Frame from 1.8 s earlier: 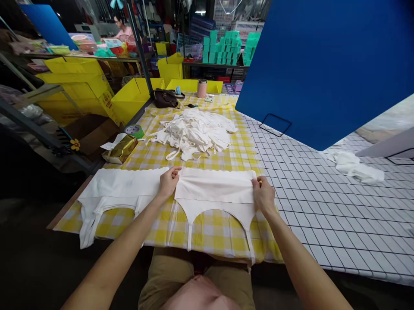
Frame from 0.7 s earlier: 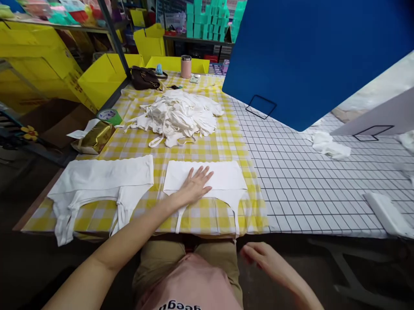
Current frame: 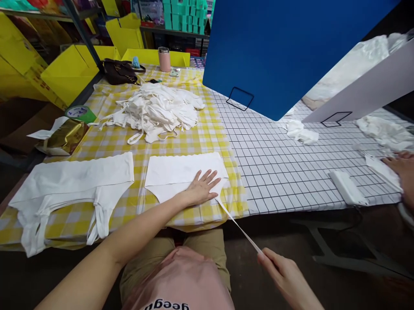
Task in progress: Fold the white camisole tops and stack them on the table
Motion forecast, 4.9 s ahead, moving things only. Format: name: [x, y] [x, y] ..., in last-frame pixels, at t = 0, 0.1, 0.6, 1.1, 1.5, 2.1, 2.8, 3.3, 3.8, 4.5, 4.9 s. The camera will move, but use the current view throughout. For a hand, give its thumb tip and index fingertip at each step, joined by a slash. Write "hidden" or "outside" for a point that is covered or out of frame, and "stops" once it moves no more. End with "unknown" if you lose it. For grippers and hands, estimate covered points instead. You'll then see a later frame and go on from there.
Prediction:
left hand: [218, 194]/[221, 180] [217, 195]/[220, 180] [216, 194]/[220, 180] [270, 213]/[265, 220] [256, 204]/[251, 217] [203, 179]/[204, 181] [204, 176]/[206, 178] stops
right hand: [256, 253]/[265, 272] [271, 257]/[279, 275] [325, 240]/[312, 236] [271, 200]/[266, 198] [251, 199]/[245, 199] [220, 181]/[220, 183] [208, 175]/[204, 176] stops

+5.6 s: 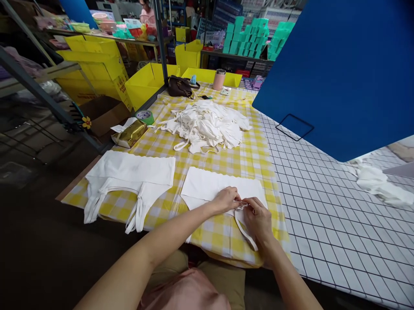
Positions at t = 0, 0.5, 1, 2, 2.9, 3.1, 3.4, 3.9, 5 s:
white camisole top: [223, 191] [223, 192] [224, 192] [226, 198] [223, 202] [221, 201] [216, 199] [219, 198] [224, 198]
left hand: [241, 204]/[241, 204] [240, 204]/[241, 205] [235, 204]/[241, 205] [202, 208]/[207, 193] [198, 217]/[205, 198] [204, 212]/[210, 195] [245, 225]/[246, 230] [230, 214]/[228, 227] [207, 193]/[207, 193]
right hand: [248, 206]/[240, 203] [248, 208]/[242, 210] [256, 218]/[247, 209] [178, 251]/[177, 246] [272, 251]/[263, 245] [268, 225]/[260, 225] [242, 209]/[235, 210] [229, 212]/[224, 218] [210, 193]/[209, 192]

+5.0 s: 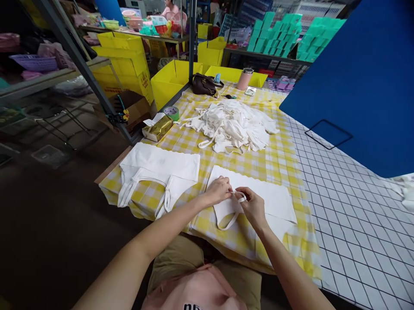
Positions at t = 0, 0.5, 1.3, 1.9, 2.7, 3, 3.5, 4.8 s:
left hand: [232, 193]/[231, 194] [233, 193]/[229, 193] [234, 194]/[230, 191] [234, 195]/[232, 195] [223, 199]/[231, 197] [222, 200]/[230, 197] [221, 199]/[229, 197] [216, 171]/[212, 167]
right hand: [237, 193]/[235, 193] [234, 189]/[232, 190] [233, 189]/[232, 190] [243, 199]/[234, 197] [236, 227]/[228, 214] [219, 269]/[218, 243] [223, 277]/[220, 253] [298, 208]/[299, 210]

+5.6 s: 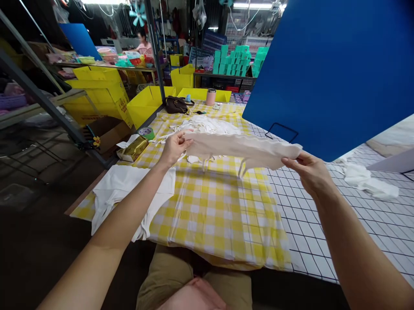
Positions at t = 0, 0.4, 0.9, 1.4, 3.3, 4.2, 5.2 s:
white camisole top: [238, 149] [224, 210] [225, 214] [221, 222] [139, 189] [142, 184] [135, 185]
left hand: [193, 141]/[192, 137] [176, 213]/[190, 214] [176, 211]/[186, 212] [183, 190]/[182, 192] [111, 171]/[112, 176] [114, 169]/[111, 166] [182, 180]/[190, 183]
right hand: [280, 157]/[279, 154] [265, 227]/[260, 226] [275, 231]/[267, 227] [263, 206]/[265, 213] [174, 177]/[177, 181] [179, 166]/[180, 166] [195, 182]/[194, 189]

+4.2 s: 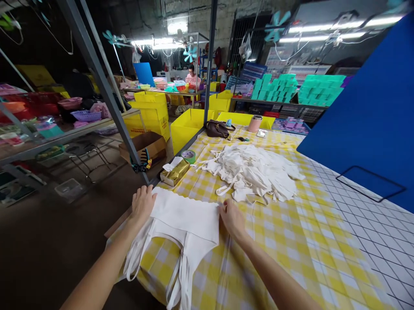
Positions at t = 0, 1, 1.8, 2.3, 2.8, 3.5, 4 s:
white camisole top: hidden [247, 216] [262, 300] outside outside outside outside
left hand: [156, 194]/[153, 189] [243, 240]/[247, 240] outside outside [236, 254]/[249, 250] [251, 242]/[255, 239] [253, 231]/[257, 233]
right hand: [224, 204]/[225, 203] [263, 250]/[260, 258] [273, 261]/[272, 270] outside outside outside outside

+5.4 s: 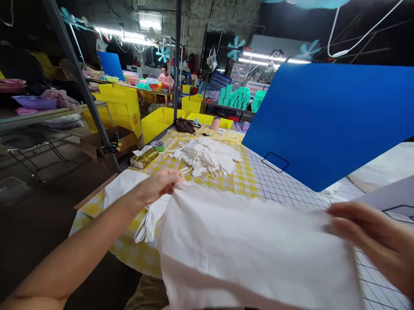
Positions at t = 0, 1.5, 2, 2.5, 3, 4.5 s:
white camisole top: [256, 254] [220, 214] stops
left hand: [185, 182]/[176, 186] [217, 221]/[219, 206] [248, 257]/[248, 235] [249, 263]/[248, 232] [254, 265]/[253, 235] [232, 224]/[231, 226]
right hand: [327, 221]/[324, 214] [256, 262]/[252, 275] [249, 286]/[244, 302] outside unknown

